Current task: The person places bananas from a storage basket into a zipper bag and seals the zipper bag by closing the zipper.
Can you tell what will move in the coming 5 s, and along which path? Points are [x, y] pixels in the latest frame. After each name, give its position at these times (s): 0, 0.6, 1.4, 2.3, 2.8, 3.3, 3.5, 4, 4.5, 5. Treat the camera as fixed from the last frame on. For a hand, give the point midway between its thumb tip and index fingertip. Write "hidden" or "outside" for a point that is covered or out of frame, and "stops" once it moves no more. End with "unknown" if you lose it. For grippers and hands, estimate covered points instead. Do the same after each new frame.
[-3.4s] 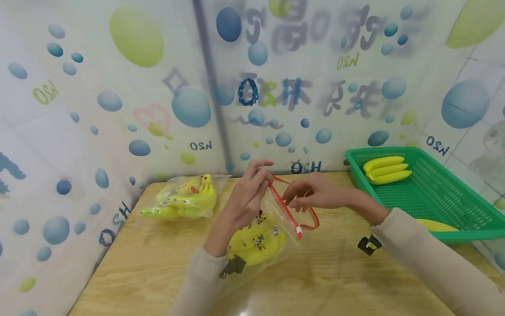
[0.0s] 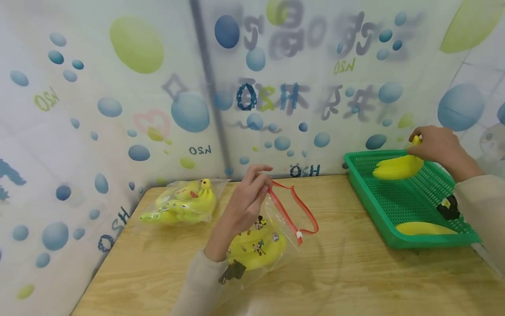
yellow banana bunch: [399, 166] [365, 164] [319, 193] [301, 202] [298, 209] [291, 207] [285, 209] [276, 215] [265, 223] [263, 230]
right hand: [409, 146] [373, 139] [331, 164] [308, 183] [303, 190] [297, 197] [290, 202] [284, 205] [274, 213] [269, 207]

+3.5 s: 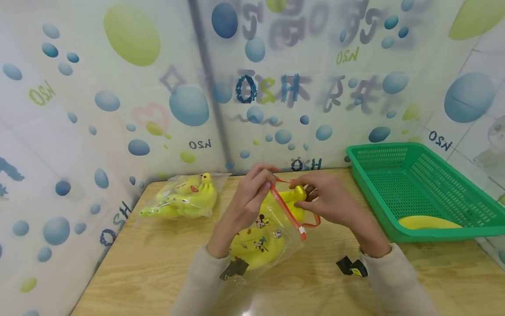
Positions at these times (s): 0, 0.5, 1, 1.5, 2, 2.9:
yellow banana bunch: [285, 205] [275, 210] [265, 219] [263, 225] [259, 232] [256, 236]
right hand: [290, 197] [284, 201] [274, 208] [269, 202] [265, 210] [272, 213]

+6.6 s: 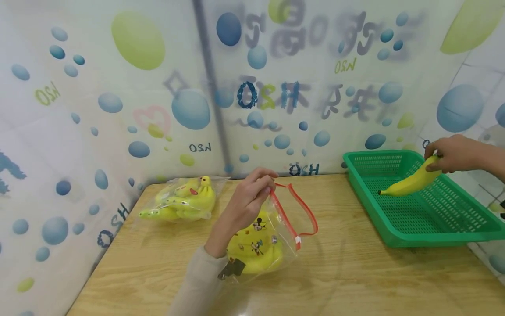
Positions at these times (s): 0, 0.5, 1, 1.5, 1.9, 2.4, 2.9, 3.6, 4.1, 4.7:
clear Mickey Mouse bag with red zipper: [264, 234] [264, 234] [264, 233] [264, 232] [264, 232] [262, 231] [258, 229] [265, 220] [279, 213] [282, 217]
single yellow banana: hidden [398, 158] [338, 181] [303, 201] [282, 213] [264, 225] hidden hidden hidden hidden
left hand: [267, 190] [267, 190] [266, 189] [265, 189] [265, 189] [262, 187] [258, 184] [246, 176] [274, 186] [301, 176]

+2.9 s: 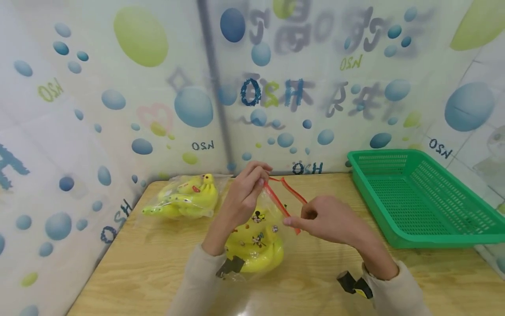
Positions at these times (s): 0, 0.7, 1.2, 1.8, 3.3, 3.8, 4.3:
clear Mickey Mouse bag with red zipper: [260, 228] [267, 219] [281, 212] [285, 216] [283, 215] [284, 216] [288, 219]
left hand: [261, 182] [248, 175] [277, 185] [304, 175] [276, 171] [280, 174] [284, 177]
right hand: [290, 225] [298, 177] [307, 164] [309, 168] [329, 175] [322, 177] [292, 178]

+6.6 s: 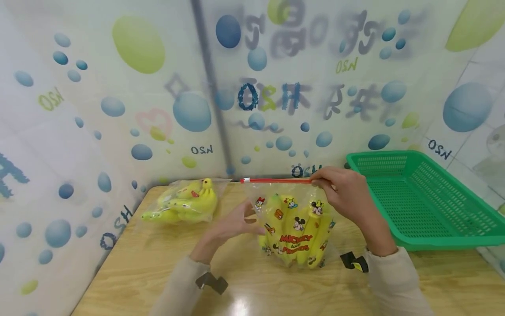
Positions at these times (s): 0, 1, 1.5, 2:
clear Mickey Mouse bag with red zipper: [292, 224] [290, 210] [282, 198] hidden
left hand: [261, 207] [262, 211] [248, 200] unknown
right hand: [309, 181] [312, 218] [304, 212] unknown

